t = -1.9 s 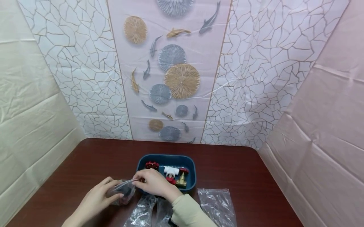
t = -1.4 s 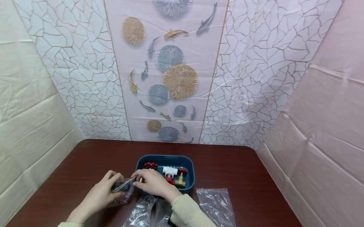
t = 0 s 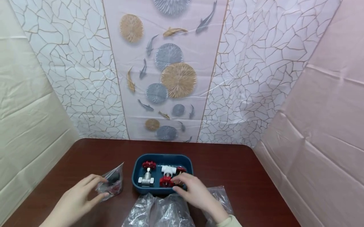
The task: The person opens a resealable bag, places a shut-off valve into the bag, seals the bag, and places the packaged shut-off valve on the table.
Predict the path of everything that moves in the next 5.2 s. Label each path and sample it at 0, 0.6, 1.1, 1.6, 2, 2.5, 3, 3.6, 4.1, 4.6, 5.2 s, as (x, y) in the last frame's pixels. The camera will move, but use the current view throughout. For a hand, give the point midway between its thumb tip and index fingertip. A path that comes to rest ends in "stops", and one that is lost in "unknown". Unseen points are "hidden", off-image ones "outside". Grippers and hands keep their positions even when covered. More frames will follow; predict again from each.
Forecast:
clear resealable bag: (139, 212) (140, 210) (141, 209) (141, 208) (141, 208) (143, 198) (147, 192) (150, 188) (150, 186) (150, 184) (147, 181)
left hand: (114, 189) outside outside (139, 226) (141, 212) (147, 190) (149, 183) (150, 197) (152, 204) (155, 201) (145, 174)
right hand: (175, 183) (149, 223) outside (149, 226) (149, 213) (153, 193) (156, 181) (159, 175) (161, 169) stops

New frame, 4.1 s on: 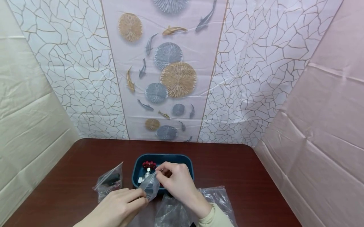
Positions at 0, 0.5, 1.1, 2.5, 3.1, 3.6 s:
clear resealable bag: (150, 187) (149, 184) (146, 182) (133, 180) (130, 181) (131, 184)
left hand: (152, 205) (154, 202) (145, 175) (128, 173) (126, 174) (127, 177)
right hand: (160, 170) (160, 169) (159, 170) (178, 157) (179, 175) (181, 179)

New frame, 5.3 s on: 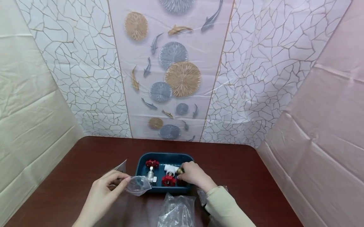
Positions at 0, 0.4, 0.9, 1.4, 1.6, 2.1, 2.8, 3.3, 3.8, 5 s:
clear resealable bag: (138, 185) (139, 187) (140, 191) (138, 198) (139, 199) (142, 206) (144, 207) (144, 210) (143, 211) (145, 220)
brass valve with red handwheel: (181, 173) (181, 175) (181, 175) (180, 173) (181, 170) (181, 170) (159, 191) (154, 196) (153, 201) (150, 211)
left hand: (135, 178) (136, 179) (137, 185) (134, 190) (135, 192) (139, 196) (142, 197) (144, 197) (146, 197) (149, 212)
right hand: (183, 174) (184, 177) (182, 175) (182, 170) (183, 168) (182, 168) (161, 190) (156, 196) (155, 199) (151, 211)

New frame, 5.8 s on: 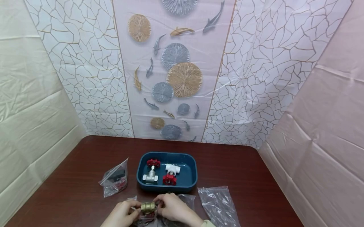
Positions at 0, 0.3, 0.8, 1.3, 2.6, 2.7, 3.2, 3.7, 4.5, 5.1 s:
clear resealable bag: (146, 218) (146, 216) (143, 213) (143, 209) (144, 206) (144, 207) (144, 207) (145, 207) (145, 205) (145, 197)
brass valve with red handwheel: (147, 210) (146, 211) (143, 209) (144, 207) (144, 208) (144, 208) (145, 209) (145, 209) (144, 208) (145, 199)
left hand: (147, 209) (144, 209) (142, 204) (141, 201) (140, 190) (141, 190) (141, 192) (141, 192) (140, 187) (140, 182)
right hand: (159, 206) (158, 205) (155, 203) (154, 199) (155, 188) (155, 188) (156, 189) (156, 190) (160, 192) (159, 185)

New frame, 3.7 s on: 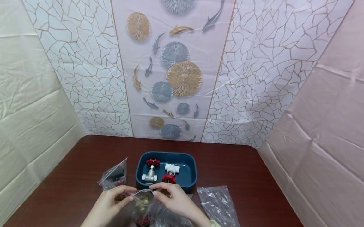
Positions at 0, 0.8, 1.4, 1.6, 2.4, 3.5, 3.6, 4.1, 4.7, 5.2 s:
clear resealable bag: (144, 207) (144, 205) (144, 197) (144, 198) (144, 203) (143, 206) (143, 206) (143, 206) (148, 202) (150, 207)
brass valve with red handwheel: (144, 209) (143, 208) (144, 199) (144, 201) (144, 204) (143, 208) (143, 208) (143, 208) (149, 207) (150, 207)
left hand: (140, 192) (140, 187) (139, 182) (138, 182) (141, 191) (139, 196) (138, 195) (136, 195) (133, 193) (151, 193)

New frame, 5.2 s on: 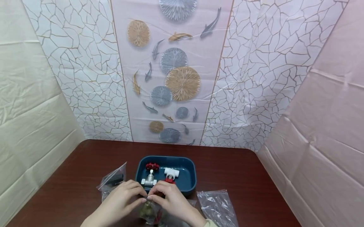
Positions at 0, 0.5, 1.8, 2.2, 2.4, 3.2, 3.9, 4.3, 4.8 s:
left hand: (151, 197) (152, 199) (148, 202) (144, 204) (142, 206) (133, 209) (132, 211) (134, 201) unknown
right hand: (153, 196) (153, 197) (153, 199) (153, 198) (154, 198) (155, 197) (156, 196) (159, 192) (155, 198)

